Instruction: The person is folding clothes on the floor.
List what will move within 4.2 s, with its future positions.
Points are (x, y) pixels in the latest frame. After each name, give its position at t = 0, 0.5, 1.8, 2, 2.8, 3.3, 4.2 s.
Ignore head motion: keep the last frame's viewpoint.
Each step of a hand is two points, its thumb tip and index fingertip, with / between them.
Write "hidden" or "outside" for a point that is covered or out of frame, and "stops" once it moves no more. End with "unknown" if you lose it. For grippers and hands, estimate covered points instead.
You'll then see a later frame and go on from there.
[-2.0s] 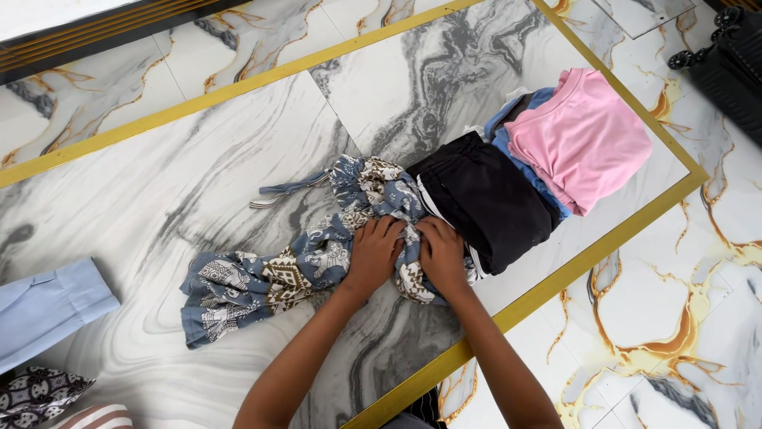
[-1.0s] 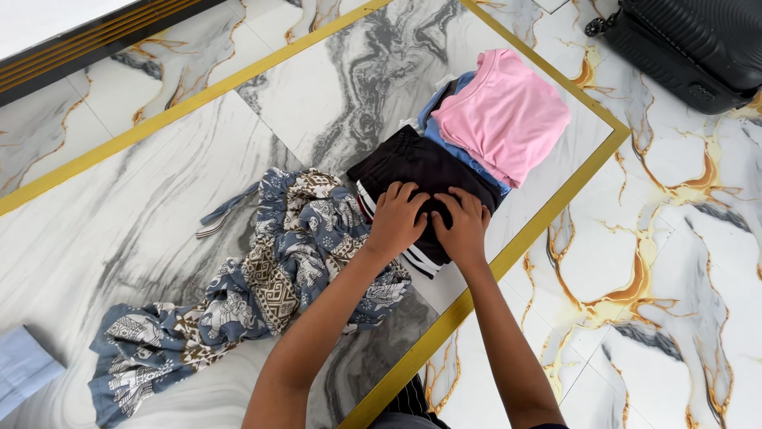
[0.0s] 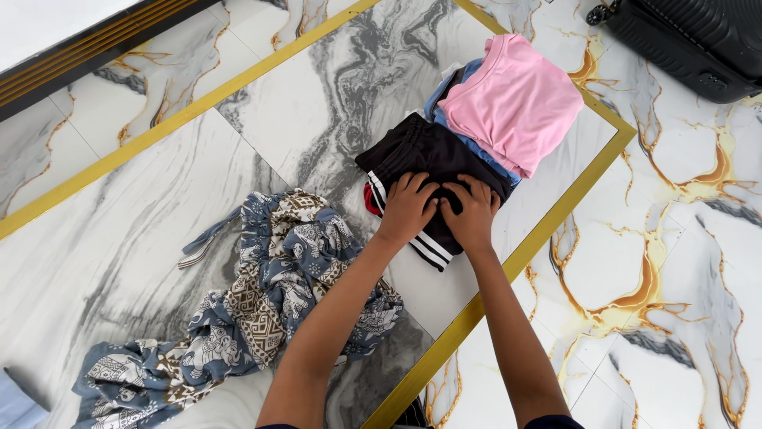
blue elephant-print pants: (256, 304) (270, 304) (215, 394) (232, 385) (223, 393) (169, 423) outside
folded black shorts with white stripes: (429, 182) (426, 199) stops
left hand: (434, 201)/(435, 186) (304, 248)/(302, 237) (195, 289)/(184, 288) (212, 266)/(198, 266) (154, 303)/(139, 293) (238, 320)/(214, 300) (244, 316)/(230, 300)
right hand: (443, 202)/(446, 187) (338, 239)/(336, 227) (255, 229)/(253, 222) (269, 208)/(265, 193) (247, 271)/(260, 252) (249, 308)/(242, 284) (238, 298)/(242, 277)

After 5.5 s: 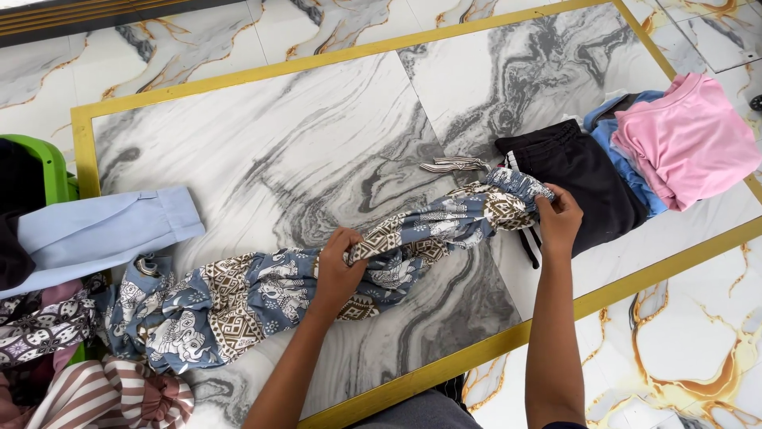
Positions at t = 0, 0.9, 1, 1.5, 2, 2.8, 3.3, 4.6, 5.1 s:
blue elephant-print pants: (327, 276) (324, 274) (324, 275) (329, 270) (325, 273) (318, 275) (301, 248) (327, 274) (329, 280)
left hand: (365, 253)/(360, 242) (327, 276)/(324, 263) (341, 285)/(339, 271) (330, 273)/(333, 256) (349, 273)/(346, 261) (294, 296)/(268, 264) (228, 233)/(220, 220) (323, 248)/(313, 237) (322, 274)/(317, 268)
right hand: (539, 194)/(544, 183) (524, 203)/(530, 197) (519, 205)/(527, 191) (495, 194)/(508, 182) (424, 247)/(421, 237) (469, 195)/(466, 188) (459, 179)/(456, 173) (442, 222)/(440, 208) (476, 194)/(480, 178)

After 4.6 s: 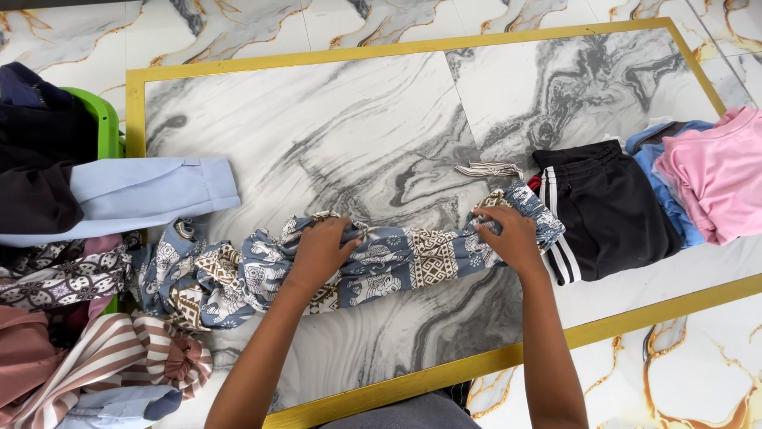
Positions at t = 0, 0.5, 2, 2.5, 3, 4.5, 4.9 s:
blue elephant-print pants: (357, 265) (358, 271) (357, 233) (358, 229) (364, 214) (349, 232) (349, 233)
left hand: (357, 239)/(348, 227) (355, 264)/(349, 257) (331, 214)/(326, 211) (294, 198)/(294, 205) (313, 169)/(312, 160) (293, 285)/(276, 238) (252, 275)/(244, 253)
right hand: (475, 227)/(475, 214) (511, 204)/(517, 189) (546, 185)/(560, 178) (550, 189)/(565, 174) (516, 162)/(539, 147) (411, 258)/(413, 244) (404, 254)/(404, 245)

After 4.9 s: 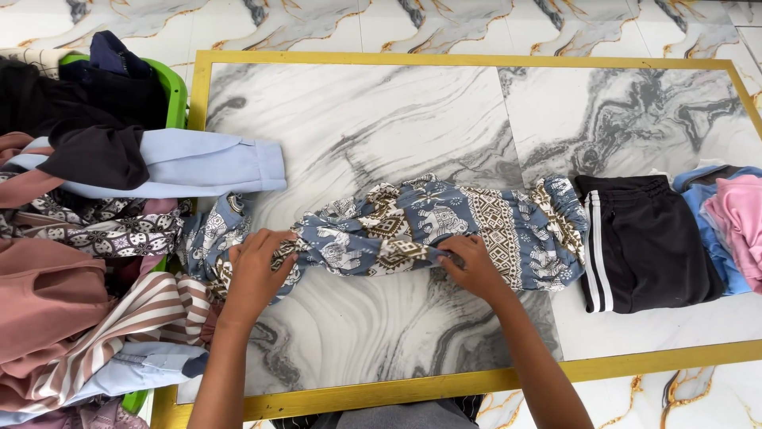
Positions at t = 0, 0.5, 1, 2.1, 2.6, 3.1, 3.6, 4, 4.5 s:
blue elephant-print pants: (391, 232) (390, 249) (387, 235) (392, 238) (381, 240) (386, 260) (391, 257) (393, 253) (398, 257)
left hand: (295, 259)/(292, 237) (300, 270)/(299, 251) (283, 219)/(281, 206) (271, 249)/(274, 230) (224, 249)/(223, 228) (299, 319)/(290, 312) (313, 265)/(308, 264) (297, 244)/(293, 233) (281, 236)/(278, 236)
right hand: (440, 261)/(440, 252) (448, 254)/(447, 239) (444, 248)/(441, 239) (455, 243)/(453, 232) (416, 241)/(417, 232) (411, 263)/(407, 261) (427, 225)/(438, 221) (435, 204)/(436, 200) (471, 169)/(473, 168)

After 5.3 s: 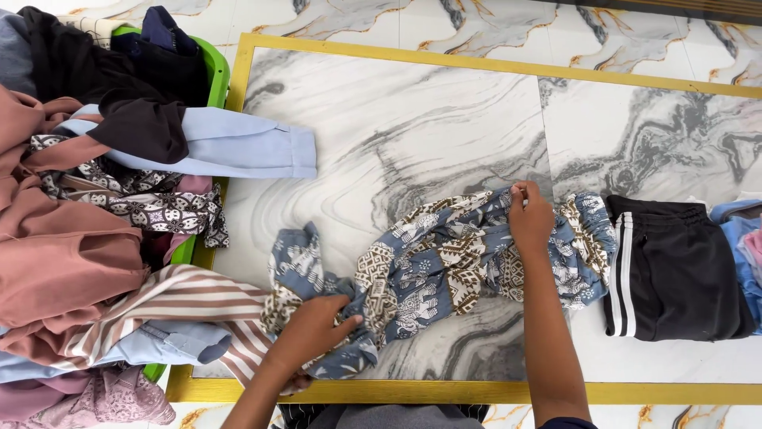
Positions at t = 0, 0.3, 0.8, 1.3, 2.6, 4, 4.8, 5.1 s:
blue elephant-print pants: (443, 260) (446, 261) (445, 263) (445, 265) (424, 246) stops
left hand: (359, 319)/(346, 312) (298, 278)/(294, 264) (261, 291)/(256, 290) (367, 293)/(360, 284) (281, 193)/(279, 187) (259, 232)/(254, 223) (300, 245)/(296, 237) (291, 247)/(290, 237)
right hand: (514, 188)/(516, 188) (519, 193)/(519, 192) (506, 191)/(508, 189) (502, 198)/(503, 188) (502, 180)/(499, 174) (327, 264)/(328, 260) (306, 258)/(305, 218) (347, 232)/(343, 209)

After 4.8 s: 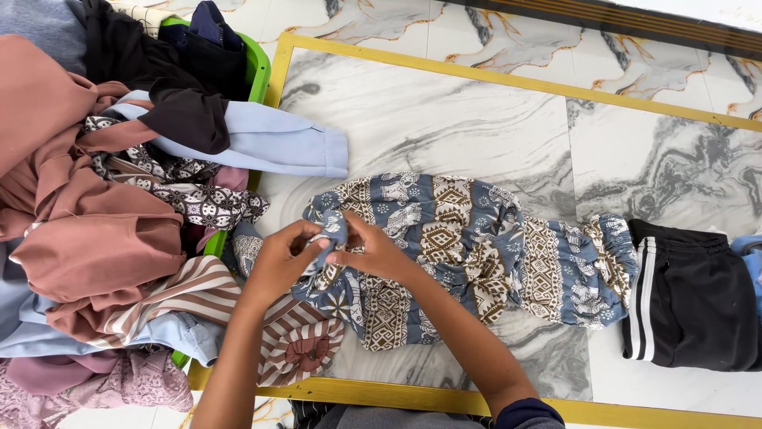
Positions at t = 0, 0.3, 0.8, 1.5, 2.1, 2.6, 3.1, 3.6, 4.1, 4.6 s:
blue elephant-print pants: (443, 253) (444, 252) (433, 257) (431, 260) (437, 254) (438, 238) (434, 233) (432, 224) (429, 217) (442, 224)
left hand: (325, 245)/(320, 237) (316, 246)/(314, 236) (261, 249)/(261, 226) (230, 248)/(218, 209) (339, 282)/(338, 262) (308, 254)/(297, 233) (365, 206)/(361, 206) (355, 210)/(349, 201) (326, 171)/(323, 169) (439, 220)/(440, 212)
right hand: (330, 258)/(330, 219) (369, 235)/(366, 212) (398, 210)/(410, 184) (426, 253)/(425, 245) (464, 248)/(466, 243) (449, 203)/(444, 182) (483, 215)/(485, 214) (472, 181)/(474, 176) (493, 180)/(498, 173) (498, 202)/(501, 198)

